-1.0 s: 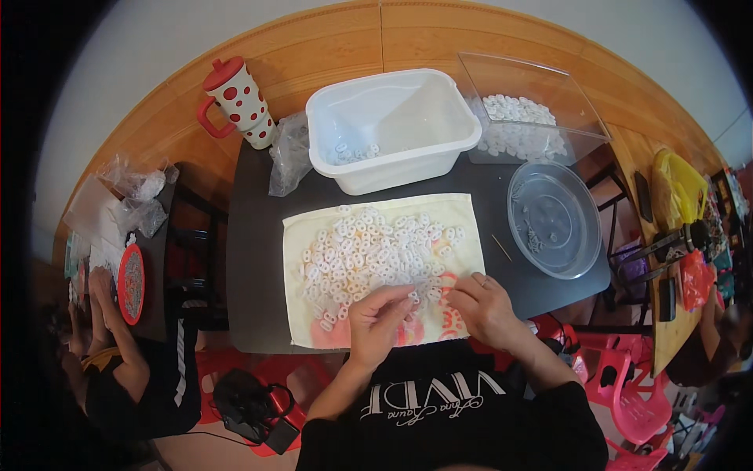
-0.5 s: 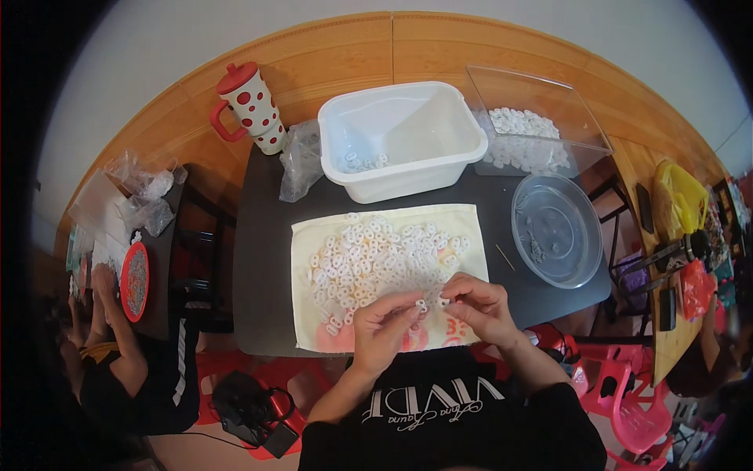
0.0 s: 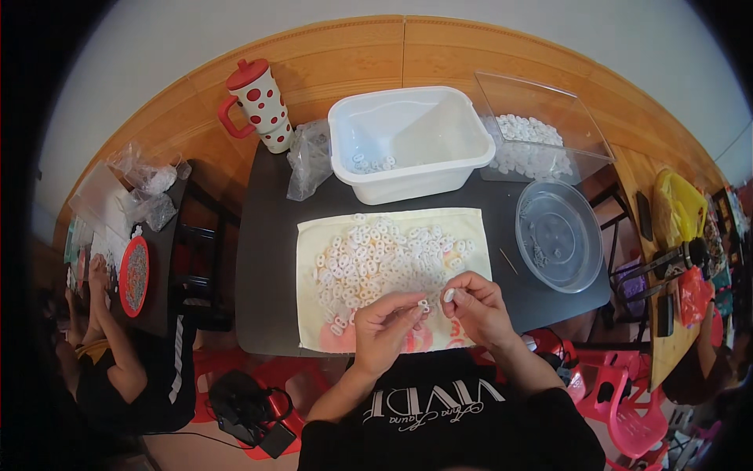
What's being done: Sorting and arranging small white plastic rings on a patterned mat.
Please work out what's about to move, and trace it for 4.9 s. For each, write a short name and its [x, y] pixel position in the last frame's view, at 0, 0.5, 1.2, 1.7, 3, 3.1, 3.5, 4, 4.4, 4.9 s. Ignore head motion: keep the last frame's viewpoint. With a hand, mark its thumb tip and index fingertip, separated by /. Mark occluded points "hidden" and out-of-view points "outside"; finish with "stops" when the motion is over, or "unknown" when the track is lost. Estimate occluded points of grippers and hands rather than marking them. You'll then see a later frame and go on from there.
small white plastic oval cap: [449, 296] [440, 299] [436, 300] [435, 301] hidden hidden hidden hidden [467, 298] [429, 304]
left hand: [419, 312]/[422, 296] [415, 311]/[420, 298] [416, 313]/[420, 298] [416, 315]/[420, 300] [446, 313]/[451, 301] [446, 315]/[449, 300] [447, 327]/[466, 294] [447, 324]/[462, 296] [451, 315]/[457, 286] [434, 309]/[440, 287]
right hand: [456, 296]/[446, 293] [448, 297]/[440, 295] [442, 300]/[437, 298] [443, 298]/[436, 296] [464, 322]/[456, 309] [463, 325]/[457, 308] [456, 329]/[452, 308] [456, 329]/[451, 314] [471, 296]/[467, 292] [441, 303]/[437, 300]

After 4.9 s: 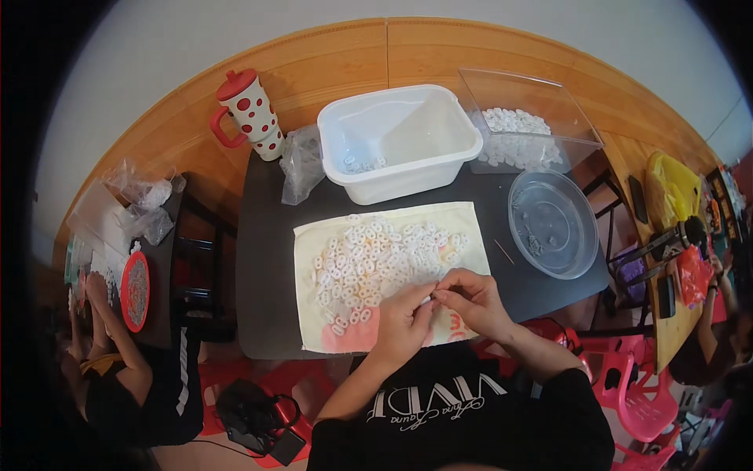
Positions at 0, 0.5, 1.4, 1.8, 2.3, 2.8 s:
left hand: [432, 303]/[438, 282] [425, 310]/[412, 262] [420, 310]/[427, 294] [422, 311]/[426, 297] [403, 309]/[395, 278] [406, 307]/[405, 289]
right hand: [440, 297]/[435, 294] [432, 307]/[430, 299] [435, 307]/[430, 295] [435, 309]/[430, 297] [533, 135]/[537, 122] [458, 270]/[451, 258]

